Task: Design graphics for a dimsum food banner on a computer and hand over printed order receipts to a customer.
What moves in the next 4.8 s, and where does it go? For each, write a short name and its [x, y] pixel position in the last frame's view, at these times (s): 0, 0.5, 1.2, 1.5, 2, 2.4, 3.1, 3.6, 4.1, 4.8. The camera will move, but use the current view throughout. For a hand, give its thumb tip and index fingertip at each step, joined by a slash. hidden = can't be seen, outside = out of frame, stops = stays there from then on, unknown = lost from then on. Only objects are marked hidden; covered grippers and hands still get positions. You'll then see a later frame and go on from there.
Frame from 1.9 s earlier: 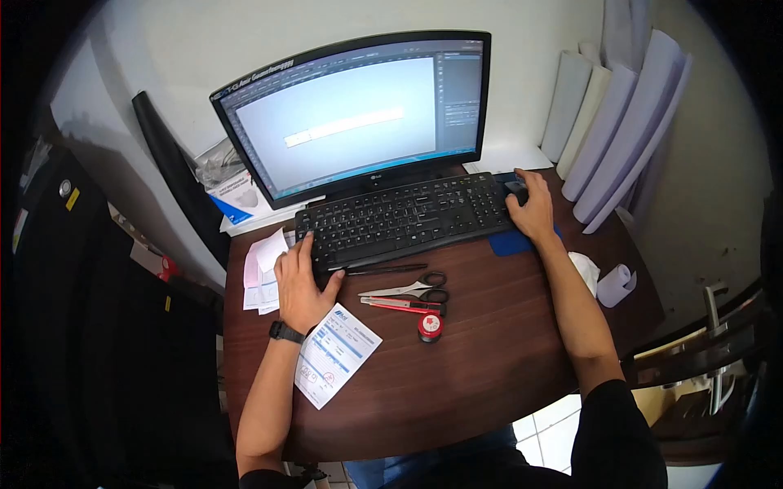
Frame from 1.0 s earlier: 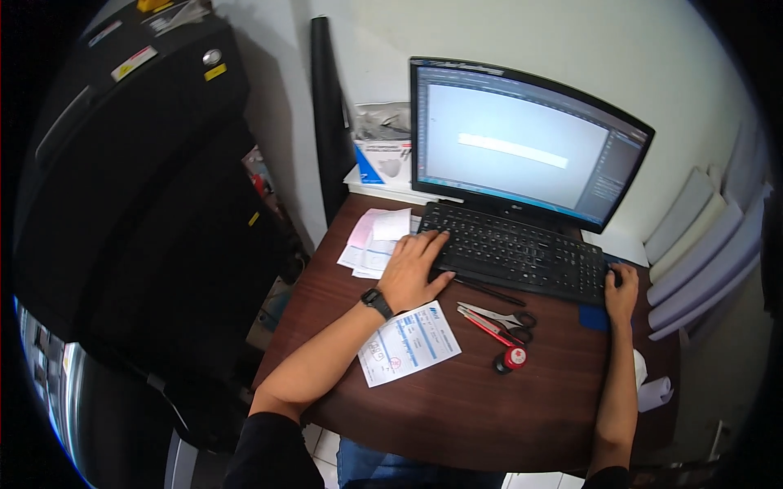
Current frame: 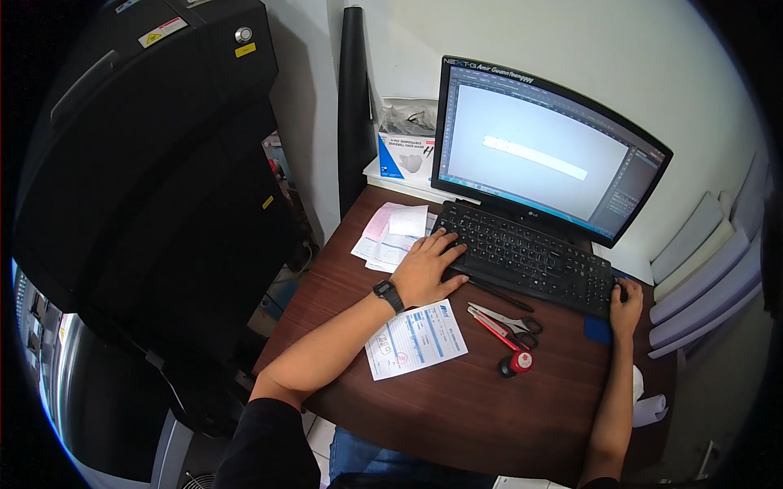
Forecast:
bundle of pink and white receipts: [391, 231] [391, 231] [391, 231] [397, 227] [384, 225] [397, 230] [399, 229] [433, 184] [605, 390] [575, 388]
bundle of white and blue receipts: [384, 262] [384, 262] [384, 262] [384, 262] [384, 262] [384, 262] [384, 262] [384, 262] [384, 262] [368, 229]
right hand: [618, 287]/[620, 280] [589, 410]/[590, 378] [557, 434]/[537, 371] [544, 427]/[526, 394] [557, 407]/[543, 393] [544, 429]/[532, 404] [572, 427]/[566, 382] [587, 416]/[565, 380] [616, 286]/[619, 280] [578, 402]/[587, 377]

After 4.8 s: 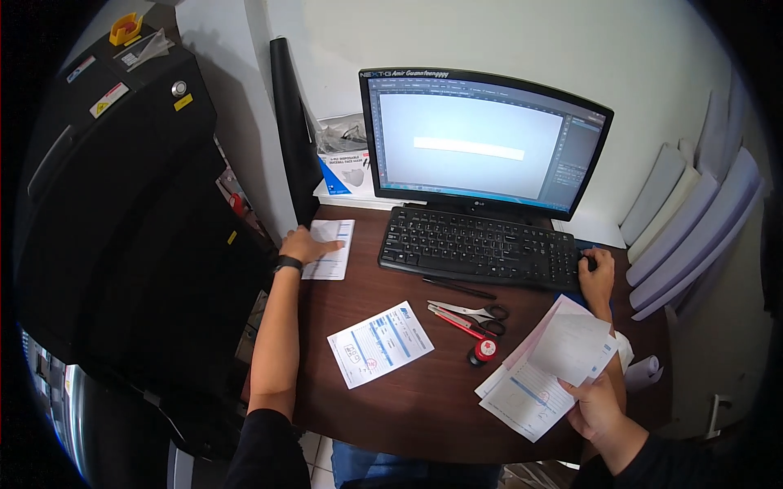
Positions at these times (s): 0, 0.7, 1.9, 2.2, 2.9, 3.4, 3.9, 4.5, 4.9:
white and blue stamped receipt: [379, 344] [379, 344] [379, 344] [379, 344] [379, 344] [379, 344] [357, 333] [352, 309] [349, 309]
bundle of white and blue receipts: [328, 249] [332, 202] [615, 433] [691, 398] hidden hidden hidden hidden hidden
left hand: [341, 249]/[301, 231] [327, 189]/[339, 178] [579, 438]/[603, 392] [589, 433]/[607, 405] [382, 211]/[374, 211] [378, 217]/[374, 218] [371, 308]/[365, 277] [351, 275]/[342, 271] [352, 275]/[342, 269]
right hand: [556, 380]/[562, 354] [577, 330]/[577, 317] [584, 260]/[586, 255] stops

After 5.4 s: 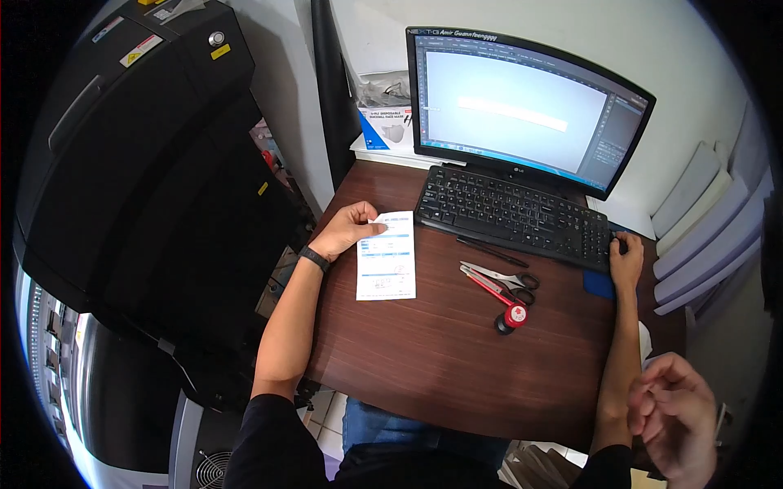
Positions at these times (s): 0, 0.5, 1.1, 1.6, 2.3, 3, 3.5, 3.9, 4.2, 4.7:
white and blue stamped receipt: [385, 257] [376, 259] [381, 228] [391, 236] [388, 239] [518, 197] [540, 437] [500, 451] outside outside
left hand: [382, 228]/[371, 224] [376, 230]/[367, 224] [354, 207]/[349, 207] [352, 213]/[357, 211] [351, 205]/[353, 205] [428, 144]/[428, 148] [466, 207]/[484, 210] [517, 307]/[522, 297] [503, 312]/[497, 294] [453, 320]/[439, 272]
right hand: [625, 358]/[623, 340] [545, 373]/[529, 339] [571, 381]/[553, 370] [572, 397]/[555, 391] [602, 344]/[586, 349] unknown

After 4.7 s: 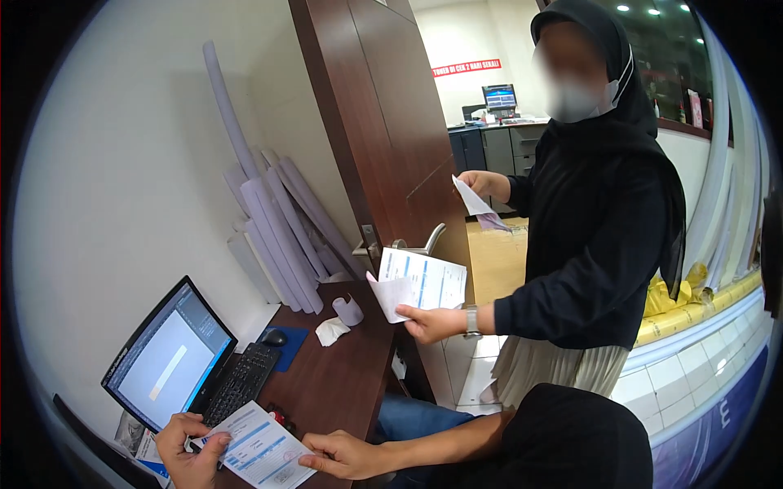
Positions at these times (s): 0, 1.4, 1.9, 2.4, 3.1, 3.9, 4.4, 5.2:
white and blue stamped receipt: [262, 451] [267, 482] [339, 393] [663, 322] [601, 233] [442, 300] [450, 188] hidden
left hand: [224, 436]/[202, 433] [207, 468]/[200, 473] [297, 421]/[278, 411] [364, 402]/[355, 404] [376, 413]/[365, 416] [379, 410]/[368, 413] [376, 409]/[366, 413] [308, 410]/[282, 399]
right hand: [301, 460]/[313, 461] outside/[317, 484] [401, 397]/[405, 394] [641, 324]/[601, 313] [583, 253]/[574, 260] [481, 284]/[479, 298] [453, 295]/[455, 314] [271, 329]/[269, 320]

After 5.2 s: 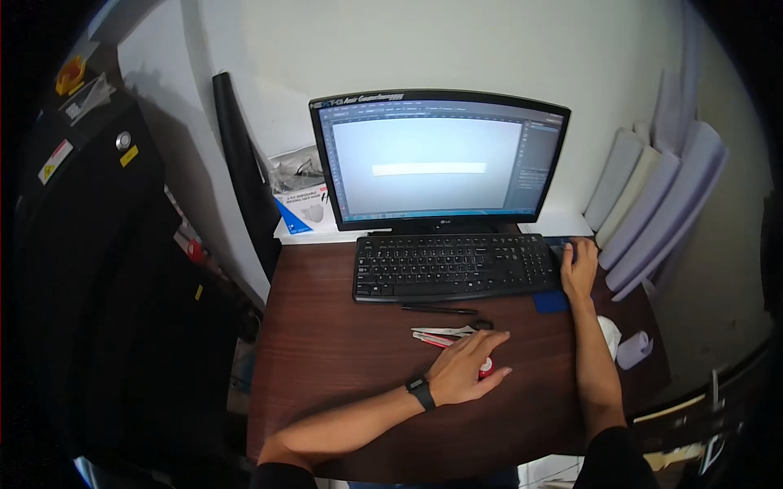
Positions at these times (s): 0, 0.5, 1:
right hand: [566, 247]/[572, 236] [553, 254]/[553, 247] [555, 252]/[555, 247]

